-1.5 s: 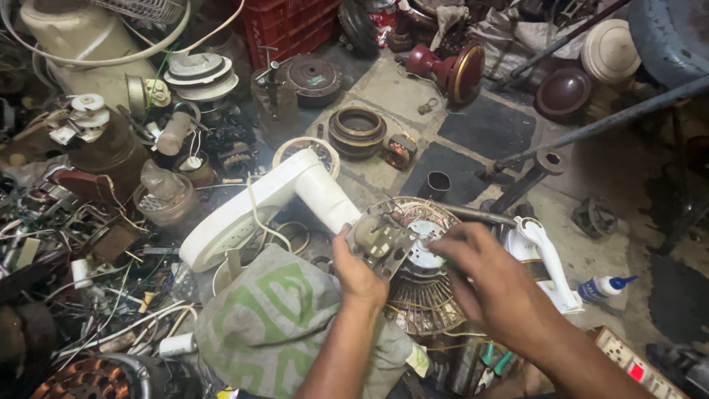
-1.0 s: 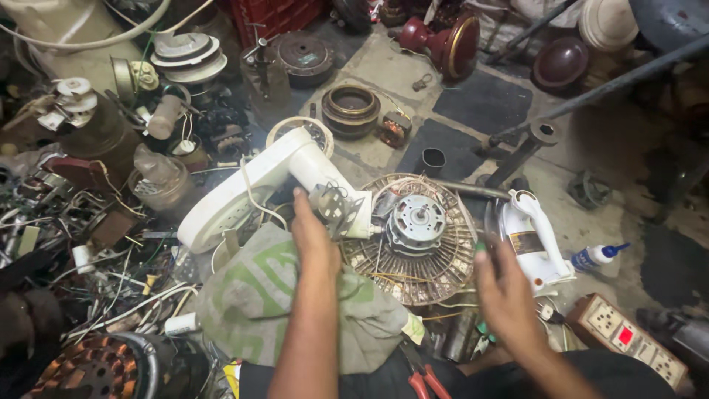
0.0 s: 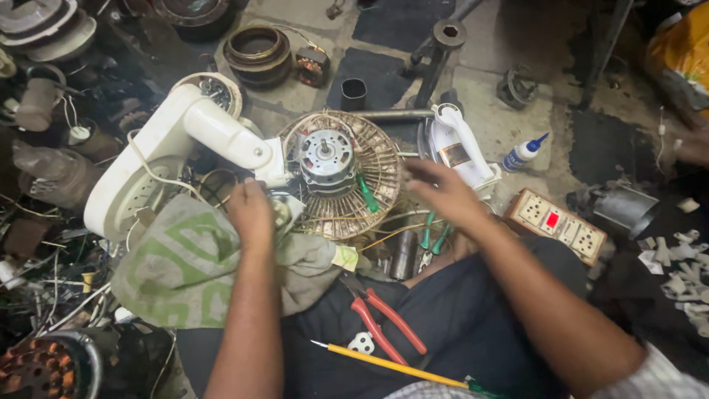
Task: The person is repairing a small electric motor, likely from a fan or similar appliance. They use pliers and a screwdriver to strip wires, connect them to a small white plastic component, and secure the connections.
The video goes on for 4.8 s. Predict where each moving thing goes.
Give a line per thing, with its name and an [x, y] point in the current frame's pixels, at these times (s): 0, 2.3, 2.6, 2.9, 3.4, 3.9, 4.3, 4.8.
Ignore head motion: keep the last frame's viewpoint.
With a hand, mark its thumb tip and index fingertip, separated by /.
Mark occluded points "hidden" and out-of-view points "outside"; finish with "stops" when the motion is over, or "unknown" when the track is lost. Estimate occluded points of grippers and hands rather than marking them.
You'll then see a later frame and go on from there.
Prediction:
small round motor on metal bracket: [281, 212] [274, 227] stops
small blue cardboard box: hidden hidden [430, 283] [361, 271] [388, 279] [377, 293] [375, 293] [393, 332]
left hand: [249, 183]/[263, 190] [232, 265]/[231, 253] [351, 267]/[371, 250] [351, 256]/[383, 262] [353, 273]/[379, 267] [359, 304]/[362, 300] [349, 310]/[368, 305] [376, 313]/[399, 300]
right hand: [413, 188]/[408, 166] outside [434, 239]/[425, 218] [336, 302]/[370, 259] [370, 296]/[376, 254] [377, 303]/[386, 266] [376, 302]/[381, 264] [405, 328]/[402, 303]

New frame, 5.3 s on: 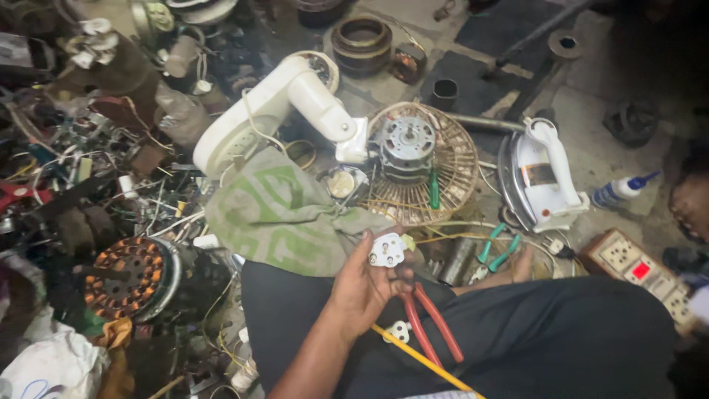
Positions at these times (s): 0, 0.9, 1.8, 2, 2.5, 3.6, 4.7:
white three-pin plug: [387, 250] [397, 305] [417, 315] [411, 286] [378, 225] [367, 233] [358, 217]
off-white fan power cord: [487, 166] [487, 166] [487, 166] [488, 197] [423, 220] [397, 247] [395, 229]
left hand: [366, 230]/[405, 226] [405, 292]/[414, 290] [433, 294]/[440, 292] [426, 262]/[433, 260] [408, 214]/[412, 197] [366, 202]/[376, 205] [346, 185]/[354, 185]
right hand: [675, 231]/[700, 213] [586, 196]/[597, 188] [487, 223]/[480, 206] [505, 216]/[504, 194] [419, 276]/[417, 266] [489, 259]/[499, 226] [426, 199]/[426, 191]

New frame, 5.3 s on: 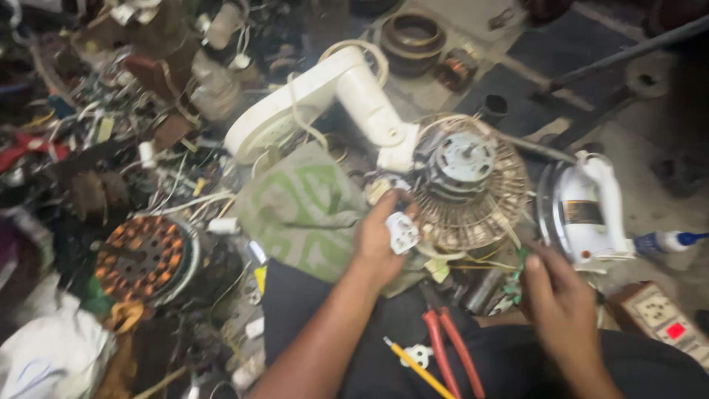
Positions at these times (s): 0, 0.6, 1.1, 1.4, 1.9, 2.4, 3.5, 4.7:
green-handled screwdriver: [521, 255] [517, 279] [509, 347] [497, 315] [454, 326] [589, 333] [505, 228] [505, 228]
white three-pin plug: [401, 233] [368, 235] [378, 247] [359, 214] [340, 195] [353, 227] [396, 212] [411, 221]
yellow-handled screwdriver: hidden hidden hidden hidden [687, 342] hidden [653, 303] [426, 231]
off-white fan power cord: [441, 255] [414, 253] [421, 264] [403, 224] [379, 205] [390, 241] [433, 229] hidden
left hand: [391, 193]/[407, 197] [356, 194]/[369, 192] [373, 199]/[396, 201] [358, 180]/[362, 197] [348, 157]/[353, 185] [350, 177]/[362, 204] [388, 175]/[401, 191] [406, 194]/[413, 209]
right hand: [530, 262]/[524, 250] [529, 298]/[525, 285] [518, 386]/[510, 357] [519, 370]/[522, 329] outside/[538, 382] [593, 331]/[595, 318] [638, 310]/[657, 298] [431, 252]/[431, 231]

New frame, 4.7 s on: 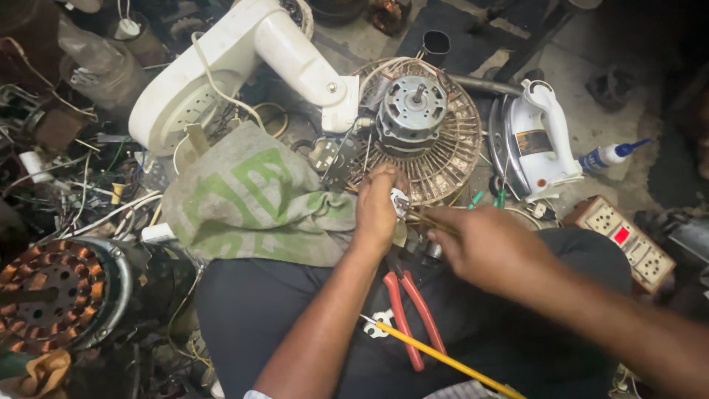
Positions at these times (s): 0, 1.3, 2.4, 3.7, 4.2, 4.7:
white three-pin plug: [399, 204] [387, 203] [385, 200] [387, 201] [447, 222] [409, 208]
yellow-handled screwdriver: [434, 223] [400, 208] [401, 222] [439, 219] [469, 237] [440, 214]
left hand: [389, 175]/[399, 191] [374, 169]/[393, 177] [376, 168]/[391, 175] [378, 166]/[393, 173] [468, 223]/[449, 204] [402, 180]/[399, 189]
right hand: [435, 239]/[427, 214] [428, 219]/[434, 215] [425, 233]/[414, 209] [455, 230]/[459, 208] [450, 210]/[426, 206] [417, 193]/[404, 200]

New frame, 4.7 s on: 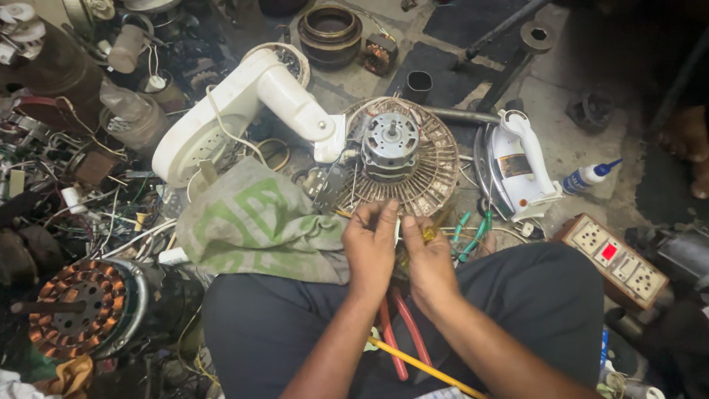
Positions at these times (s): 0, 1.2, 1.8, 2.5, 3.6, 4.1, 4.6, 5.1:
white three-pin plug: [398, 229] [577, 324] [591, 339] stops
white plastic plug cover: hidden [361, 236] [366, 221] [365, 215] [384, 270] [384, 270] hidden hidden
yellow-handled screwdriver: [425, 235] [614, 328] [539, 238] hidden [495, 237] [516, 209] [506, 205] [502, 207]
off-white fan power cord: hidden [395, 243] [402, 233] [401, 232] [414, 223] [413, 206] [420, 206] [422, 209]
thin yellow test wires: hidden [431, 234] [445, 231] [443, 246] [452, 220] [432, 218] [421, 216] [416, 217]
left hand: [393, 204]/[391, 212] [339, 208]/[362, 215] [342, 207]/[363, 216] [344, 205]/[364, 216] [399, 209]/[391, 181] [409, 213]/[412, 194] [416, 216]/[417, 198] [418, 218]/[417, 203]
right hand: [409, 216]/[398, 222] [581, 309]/[597, 323] [520, 248]/[522, 242] [467, 271]/[466, 268] [478, 226]/[471, 223] [471, 212]/[464, 198] [458, 213]/[454, 197] [455, 212]/[451, 198]

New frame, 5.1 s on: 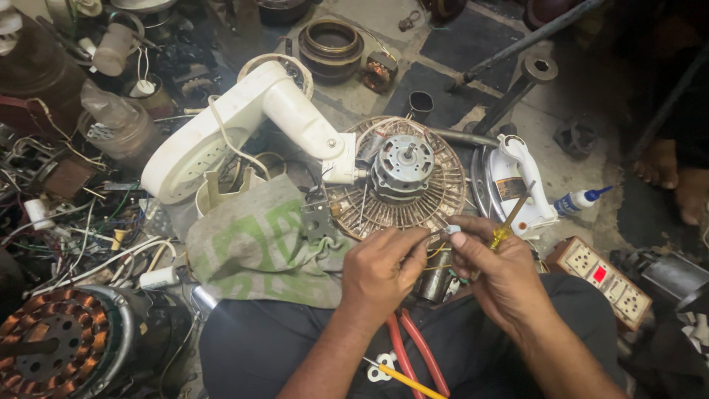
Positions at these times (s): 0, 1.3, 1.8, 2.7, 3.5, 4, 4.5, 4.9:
yellow-handled screwdriver: [502, 233] [483, 235] [479, 232] [455, 231] [499, 233] [484, 235] [482, 243] [478, 241]
thin yellow test wires: [438, 252] [435, 253] [431, 252] [424, 259] [427, 259] [432, 254] [424, 258] [424, 257]
left hand: [423, 245]/[423, 231] [419, 243]/[420, 230] [422, 243]/[422, 232] [418, 250]/[418, 209] [414, 245]/[416, 228] [419, 237]/[421, 232] stops
right hand: [457, 237]/[449, 222] [476, 218]/[467, 238] [460, 236]/[449, 224] [439, 243]/[437, 232] [456, 244]/[457, 221] [446, 234]/[447, 232] [442, 249]/[448, 223] [444, 240]/[447, 230]

